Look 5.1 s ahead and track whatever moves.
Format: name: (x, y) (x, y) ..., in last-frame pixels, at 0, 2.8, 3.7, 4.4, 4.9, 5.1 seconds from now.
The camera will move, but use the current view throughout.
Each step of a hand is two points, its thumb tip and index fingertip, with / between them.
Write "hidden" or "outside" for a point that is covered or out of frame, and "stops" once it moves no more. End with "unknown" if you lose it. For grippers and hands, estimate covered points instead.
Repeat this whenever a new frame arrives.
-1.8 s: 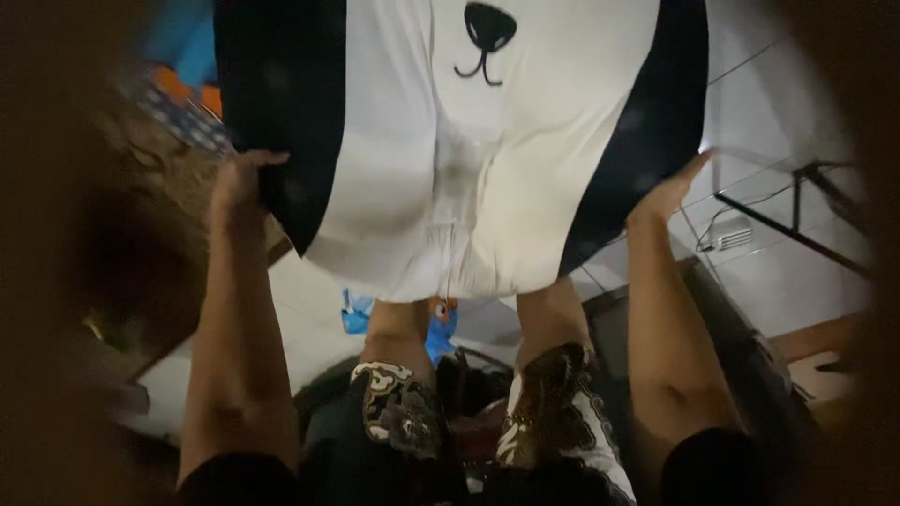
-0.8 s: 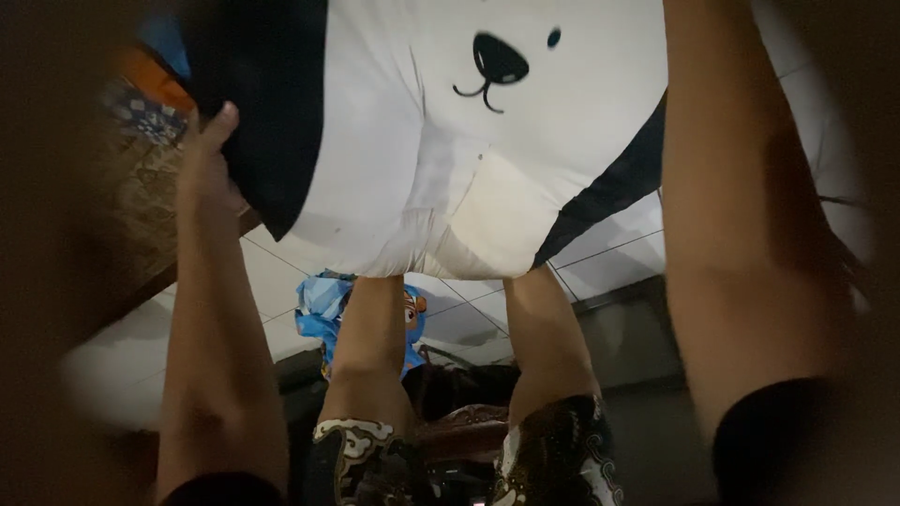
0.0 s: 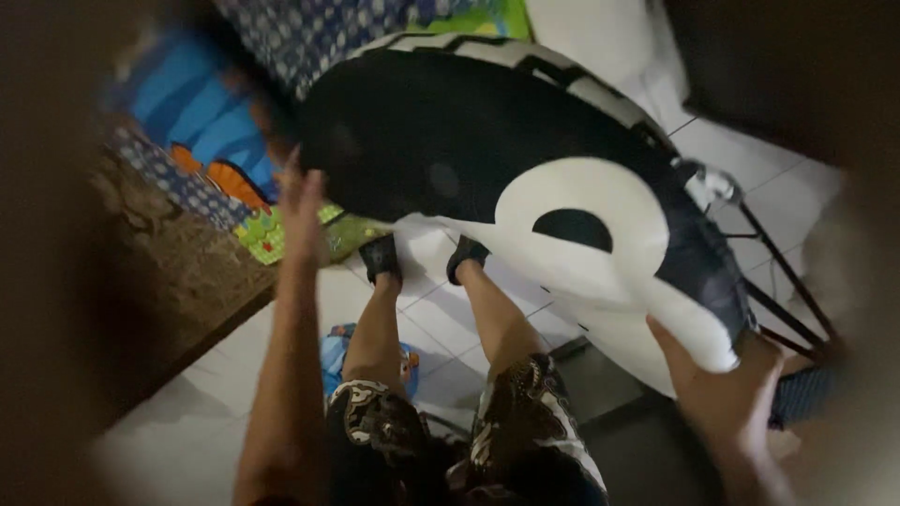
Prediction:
black and white panda cushion seat: (520, 197) (701, 82) outside stops
left hand: (319, 175)/(296, 159) (724, 130)/(720, 51) (449, 456)/(343, 384) outside outside outside
right hand: (657, 271)/(694, 265) (834, 33)/outside (697, 468)/(787, 376) outside outside outside

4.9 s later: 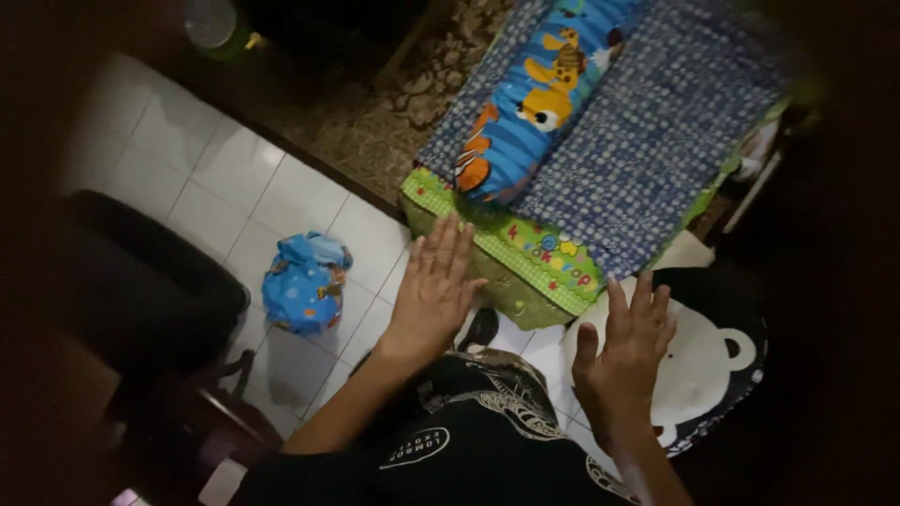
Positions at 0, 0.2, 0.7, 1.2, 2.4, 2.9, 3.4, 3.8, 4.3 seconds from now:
left hand: (482, 281)/(466, 225) (438, 263)/(410, 209) (300, 174)/(265, 111) (258, 175)/(211, 113) outside outside outside outside outside
right hand: (584, 319)/(610, 281) (551, 315)/(579, 272) (421, 246)/(465, 214) (412, 222)/(451, 189) outside outside outside outside outside

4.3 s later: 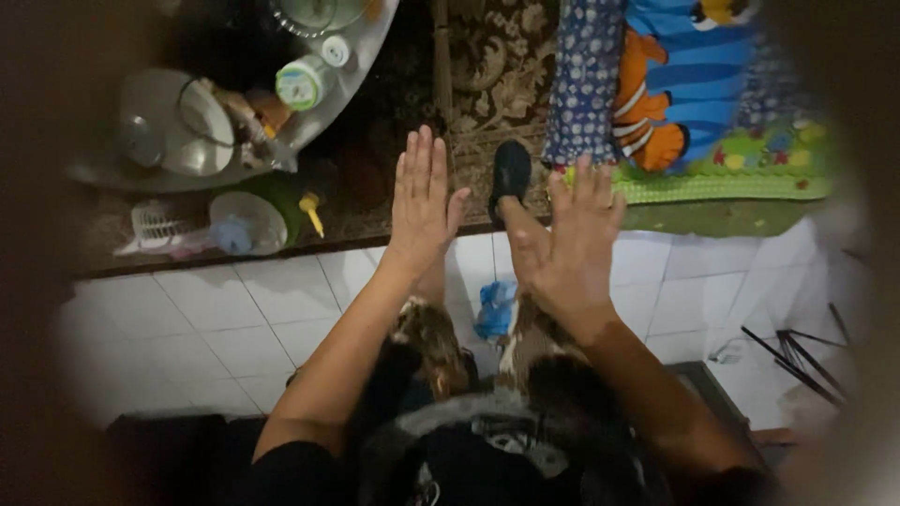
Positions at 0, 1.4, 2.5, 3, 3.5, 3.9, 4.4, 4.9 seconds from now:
straw stick broom: (442, 56) hidden (570, 30) outside outside outside outside outside
right hand: (520, 227)/(561, 173) (464, 133)/(485, 111) (540, 131)/(555, 112) (621, 203)/(657, 136) (705, 452)/(684, 379) (783, 474)/(759, 439) (766, 406)/(745, 377) (793, 423)/(761, 407)

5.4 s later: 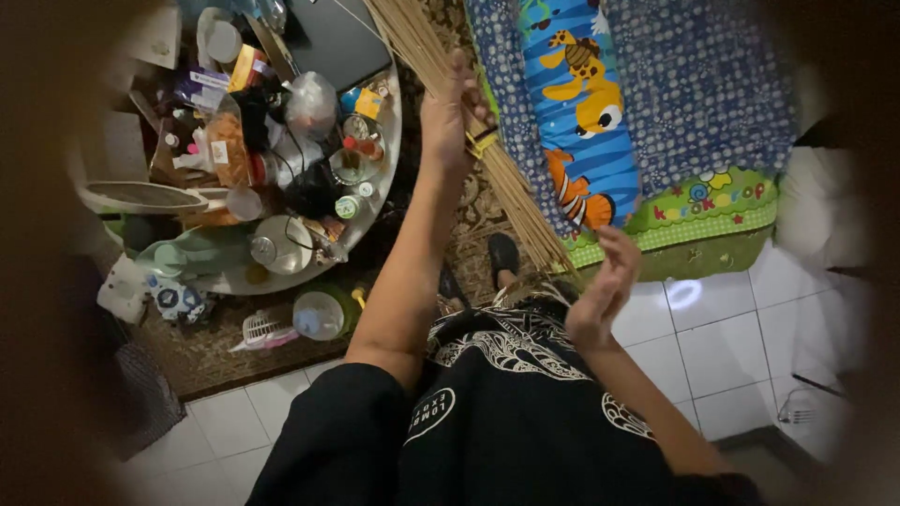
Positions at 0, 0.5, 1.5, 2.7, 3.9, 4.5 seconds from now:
straw stick broom: (453, 96) (463, 115) (478, 158) (531, 136) outside outside
left hand: (458, 58)/(469, 78) (474, 81)/(471, 93) (494, 130)/(492, 126) (580, 183)/(553, 163) (478, 10)/outside outside
right hand: (611, 273)/(601, 242) (530, 265)/(549, 228) (543, 304)/(530, 282) (540, 228)/(542, 197) (503, 47)/(515, 30) outside

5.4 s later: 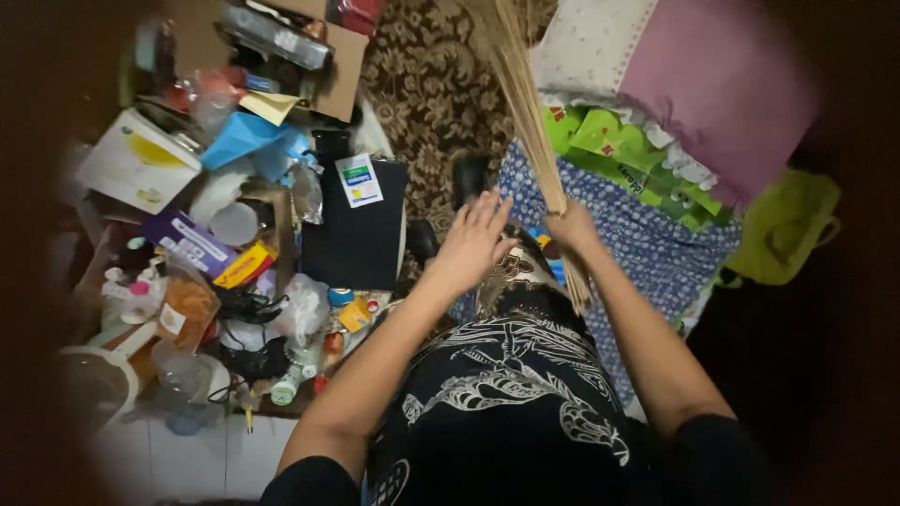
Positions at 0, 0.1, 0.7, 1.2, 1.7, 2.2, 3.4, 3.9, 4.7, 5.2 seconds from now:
straw stick broom: (532, 126) (535, 109) (507, 143) (526, 136) (557, 119) (563, 117) (531, 117) (465, 155) (476, 156) (515, 174)
left hand: (515, 242)/(506, 198) (513, 231)/(504, 188) (509, 143)/(494, 119) (510, 151)/(495, 122) (497, 156)/(481, 128) (494, 159)/(478, 132) (465, 184)/(446, 158) (460, 221)/(443, 194) (463, 233)/(446, 205) (469, 272)/(453, 243)
right hand: (544, 217)/(558, 207) (549, 191)/(568, 171) (557, 215)/(550, 177) (561, 196)/(569, 169) (563, 184)/(576, 168) (574, 185)/(586, 153) (555, 182)/(556, 136) (518, 213)/(509, 177) (526, 202)/(514, 174) (546, 238)/(548, 208)

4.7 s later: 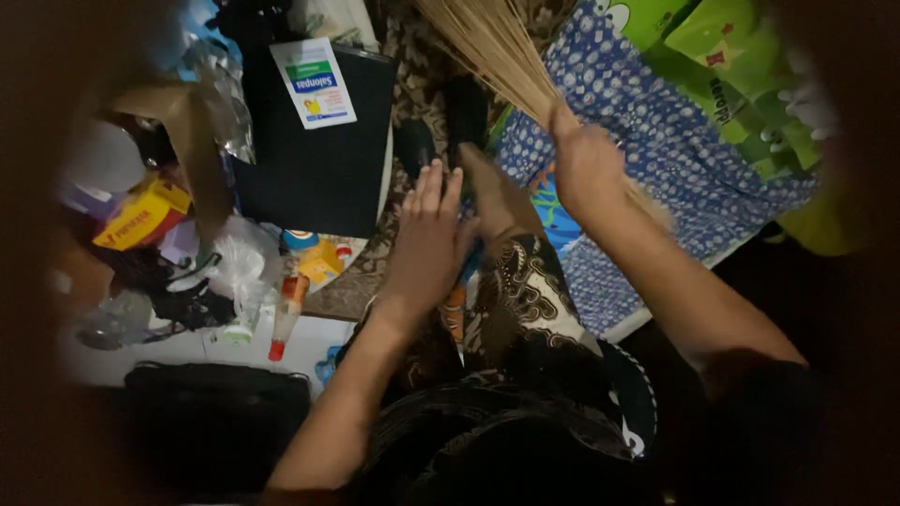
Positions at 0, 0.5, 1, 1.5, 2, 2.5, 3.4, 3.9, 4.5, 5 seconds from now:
straw stick broom: (513, 63) (570, 107) (521, 196) (495, 256) (454, 287) (432, 271) (417, 343) (381, 354) (383, 356) (379, 366)
left hand: (474, 222)/(454, 171) (474, 276)/(456, 230) (436, 334)/(426, 297) (448, 349)/(438, 312) (418, 364)/(412, 327) (387, 381)/(381, 346) (378, 403)/(374, 375) (342, 416)/(341, 389) (342, 427)/(339, 402) (351, 398)/(349, 372)
right hand: (577, 159)/(570, 110) (591, 216)/(606, 171) (536, 299)/(552, 255) (533, 364)/(539, 319) (491, 382)/(488, 338) (446, 353)/(453, 323) (442, 433)/(448, 400) (391, 431)/(399, 398) (397, 425)/(409, 397) (361, 410)/(359, 404)

